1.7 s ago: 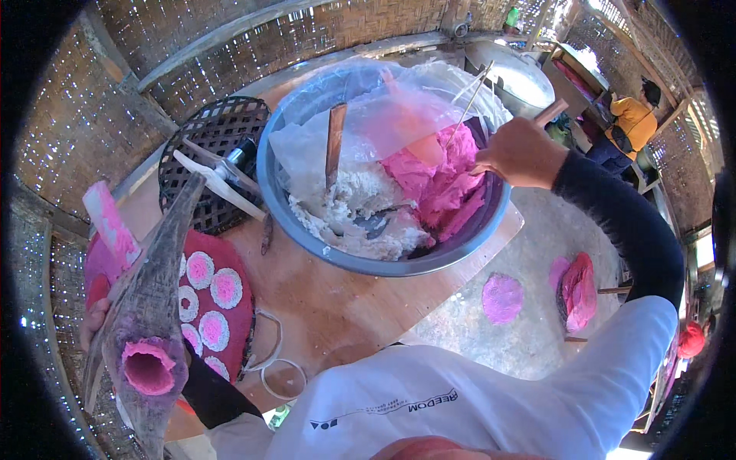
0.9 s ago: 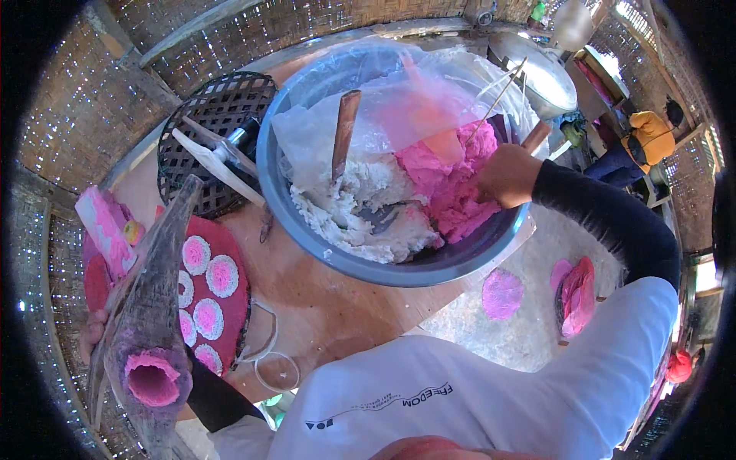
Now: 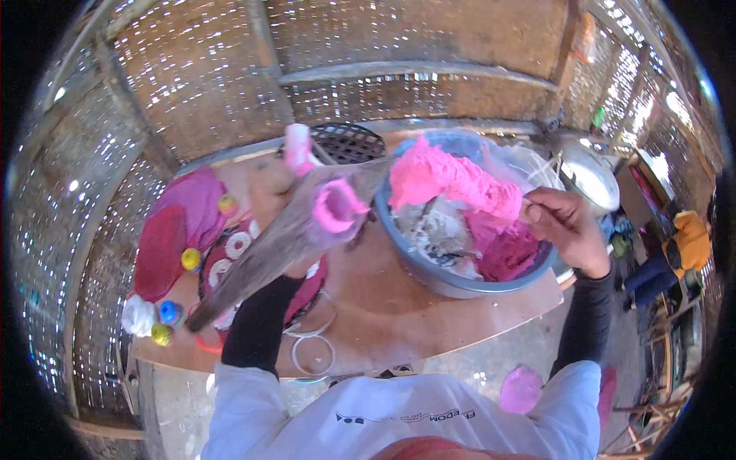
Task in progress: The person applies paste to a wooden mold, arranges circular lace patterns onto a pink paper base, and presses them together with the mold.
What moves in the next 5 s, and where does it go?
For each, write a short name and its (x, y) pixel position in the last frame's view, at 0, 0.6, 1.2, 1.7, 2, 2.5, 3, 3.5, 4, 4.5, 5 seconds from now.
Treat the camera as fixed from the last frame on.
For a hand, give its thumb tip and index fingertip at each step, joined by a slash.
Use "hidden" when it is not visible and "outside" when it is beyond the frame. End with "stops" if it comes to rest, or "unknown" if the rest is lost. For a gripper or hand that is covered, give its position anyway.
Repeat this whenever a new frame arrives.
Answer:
wooden press mold with dough cylinder: (322, 216) (217, 246) (218, 230) (196, 209) (224, 214) (234, 205) (166, 225) (232, 266) (210, 260) (228, 307) (209, 252)
wooden press plunger with handles: (293, 172) (184, 206) (184, 198) (168, 194) (190, 196) (205, 185) (234, 204) (156, 266) (304, 244) (213, 276) (229, 219)
wooden spatula with pink dough: (517, 207) (180, 294) (174, 282) (196, 257) (217, 247) (258, 258) (564, 245) (533, 242) stops
left hand: (331, 194)/(314, 177) (215, 209)/(192, 202) (202, 200)/(188, 199) (208, 194)/(191, 192) (235, 190)/(214, 183) (256, 207)/(242, 190) (181, 220)/(177, 195) (176, 266)/(175, 242) (226, 270)/(215, 248) (241, 324)/(239, 305) (195, 277)/(205, 228)
right hand: (530, 214)/(519, 212) (253, 261)/(258, 248) (284, 264)/(289, 257) (313, 251)/(304, 233) (291, 248)/(294, 234) (320, 265)/(318, 250) (543, 235)/(560, 242) (296, 253)/(279, 255) (307, 241)/(298, 231) (222, 319)/(215, 253) (240, 246)/(255, 256)

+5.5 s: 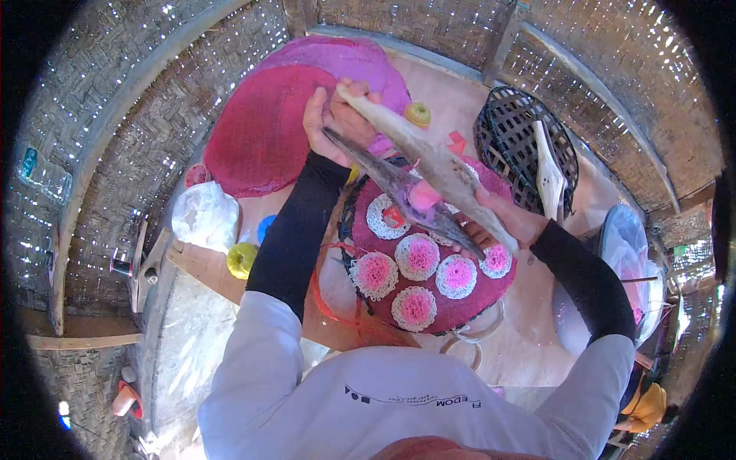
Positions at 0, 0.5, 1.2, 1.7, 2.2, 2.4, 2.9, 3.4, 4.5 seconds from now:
wooden press mold with dough cylinder: (412, 200) (406, 200) (472, 208) (471, 216) (450, 173) (438, 168) (445, 150) (475, 161) (526, 343)
wooden press plunger with handles: (437, 170) (425, 175) (499, 184) (493, 197) (475, 159) (460, 156) (467, 139) (496, 157) (533, 328)
left hand: (309, 93)/(343, 77) (315, 100)/(327, 109) (400, 80)/(419, 95) (414, 100)/(418, 116) (384, 52)/(393, 74) (372, 67)/(379, 85) (378, 35)/(391, 56) (426, 61)/(432, 80) (466, 207)/(478, 173)
right hand: (479, 190)/(451, 223) (461, 193)/(443, 221) (528, 211)/(506, 229) (516, 221)/(494, 219) (502, 181)/(475, 201) (491, 172)/(469, 185) (496, 170)/(473, 184) (520, 174)/(500, 204) (520, 364)/(538, 354)

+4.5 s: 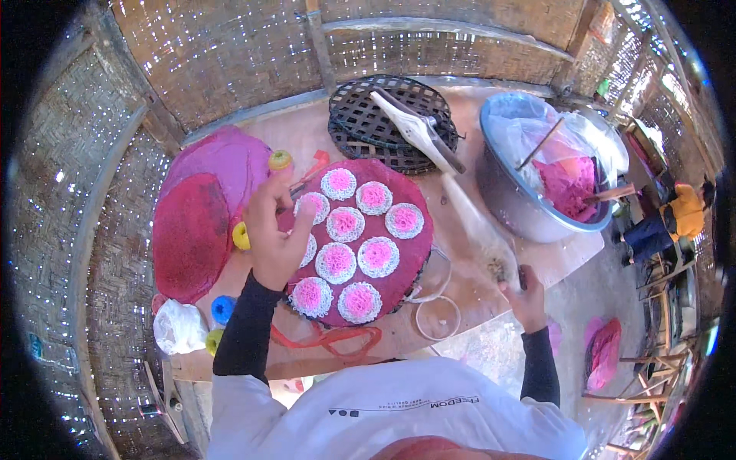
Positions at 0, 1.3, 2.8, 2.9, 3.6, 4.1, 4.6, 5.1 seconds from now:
wooden press mold with dough cylinder: (492, 267) hidden hidden hidden hidden hidden (464, 225) (464, 225)
wooden press plunger with handles: (489, 251) hidden hidden hidden hidden hidden (484, 229) (484, 229)
blue plastic cup: hidden hidden (243, 292) (243, 292) (243, 292) (286, 184) (290, 192) (282, 201)
brown plastic cup: hidden hidden (264, 258) (269, 261) (279, 279) stops
brown plastic cup: hidden hidden (269, 307) (269, 307) (262, 316) (256, 318) (282, 283) (253, 312)
left hand: (309, 205)/(292, 178) (270, 298)/(256, 297) (291, 311)/(253, 299) (290, 311)/(251, 299) (279, 321)/(235, 313) (279, 319)/(230, 311) (309, 292)/(248, 278) (276, 315)/(221, 309)
right hand: (498, 286)/(515, 267) (338, 216)/(333, 208) (263, 245)/(258, 243) (268, 248)/(264, 247) (269, 255)/(274, 250) (297, 170)/(300, 169) (294, 179)/(299, 177) (281, 241)/(282, 234)

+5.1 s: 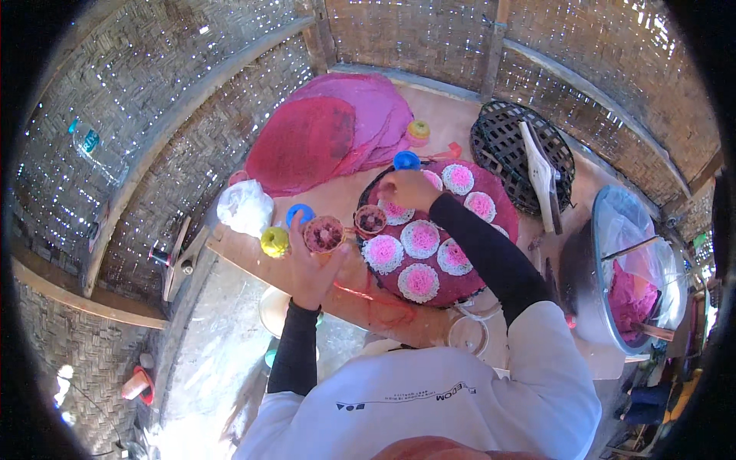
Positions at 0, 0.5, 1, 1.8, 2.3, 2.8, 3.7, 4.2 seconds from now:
yellow plastic cup: hidden hidden (454, 267) (457, 285) stops
brown plastic cup: (323, 235) (336, 239) (473, 262) (517, 212) (510, 215) stops
pale wooden press with metal cylinder: (541, 175) (541, 175) (541, 175) (541, 175) (542, 170) (576, 171) (586, 176) (586, 176)
dark woven bamboo tray stack: (522, 155) (522, 155) (522, 155) (522, 155) (522, 155) (522, 155) (519, 153) (507, 139)
left hand: (345, 248)/(300, 214) (356, 253)/(313, 214) (456, 298)/(443, 233) (427, 287)/(421, 252) (347, 278)/(336, 257) (339, 271)/(331, 253) (341, 280)/(334, 264) (321, 296)/(311, 284)
right hand: (384, 193)/(386, 189) (365, 202)/(366, 199) (460, 260)/(454, 251) (520, 206)/(519, 209) (528, 198)/(544, 186) (550, 182)/(573, 186) (541, 185)/(536, 187) (536, 161)/(529, 161)

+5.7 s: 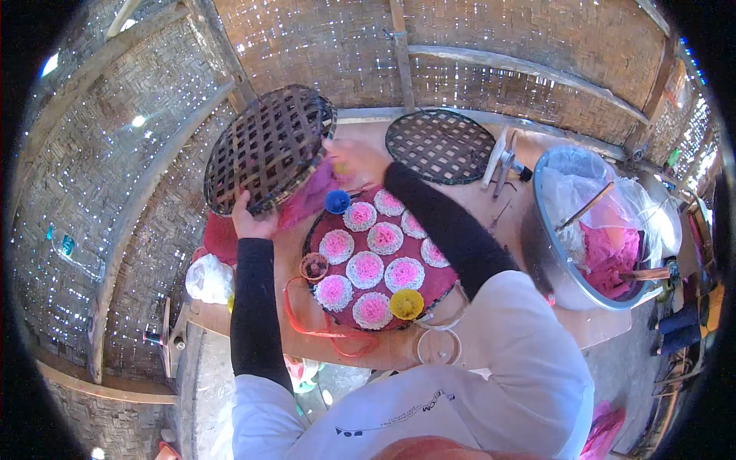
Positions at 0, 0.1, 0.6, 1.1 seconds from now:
dark woven bamboo tray stack: (269, 149) (266, 154) (259, 180) (265, 184)
dark woven bamboo tray: (440, 146) (449, 142) (439, 129) (369, 76)
left hand: (247, 192)/(249, 186) (245, 187)/(247, 184) (249, 194)/(257, 196) (260, 208)/(265, 201)
right hand: (336, 169)/(327, 152) (396, 156)/(401, 150) (441, 160)/(442, 152) (374, 93)/(368, 80)

